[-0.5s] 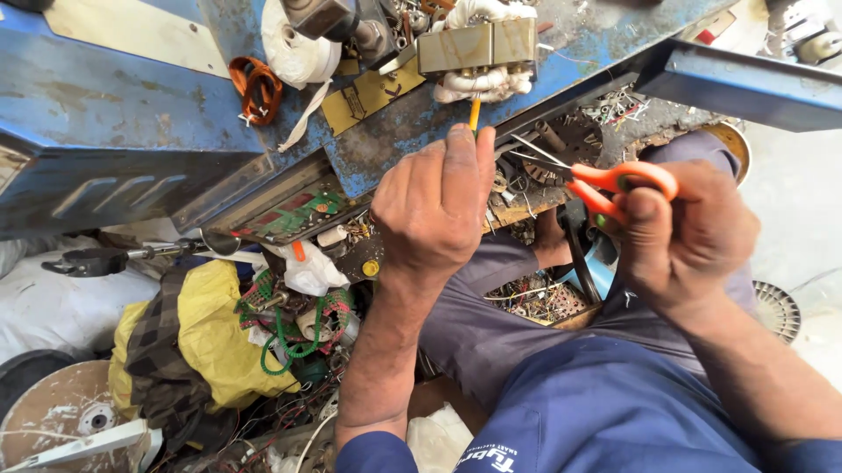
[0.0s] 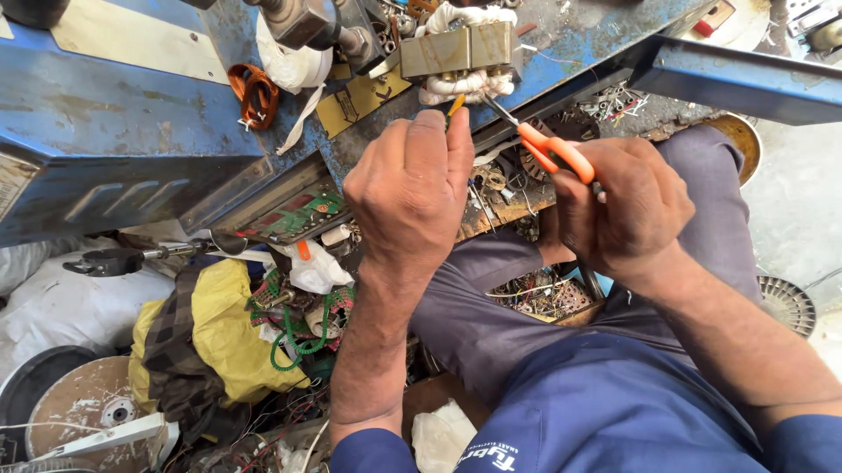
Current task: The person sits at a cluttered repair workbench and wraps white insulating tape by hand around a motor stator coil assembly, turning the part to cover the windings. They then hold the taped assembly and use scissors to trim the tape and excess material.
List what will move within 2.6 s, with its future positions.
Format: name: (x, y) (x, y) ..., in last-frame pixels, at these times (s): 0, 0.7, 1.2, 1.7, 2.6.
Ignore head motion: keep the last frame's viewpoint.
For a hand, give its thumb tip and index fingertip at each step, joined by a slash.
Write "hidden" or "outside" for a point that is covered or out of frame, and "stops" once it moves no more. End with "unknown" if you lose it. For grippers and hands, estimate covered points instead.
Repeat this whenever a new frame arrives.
orange-handled scissors: (537, 139) (515, 133) (526, 127) (526, 133) (517, 143)
yellow-sleeved wire piece: (457, 105) (456, 101) (448, 102) (445, 107) (415, 141)
left hand: (468, 117)/(440, 122) (468, 108)/(441, 125) (437, 109)/(425, 127) (426, 117)/(422, 129) (413, 163)/(391, 153)
right hand: (560, 166)/(579, 146) (526, 157)/(543, 138) (547, 146)/(561, 133) (545, 163)/(564, 142) (535, 177)/(558, 160)

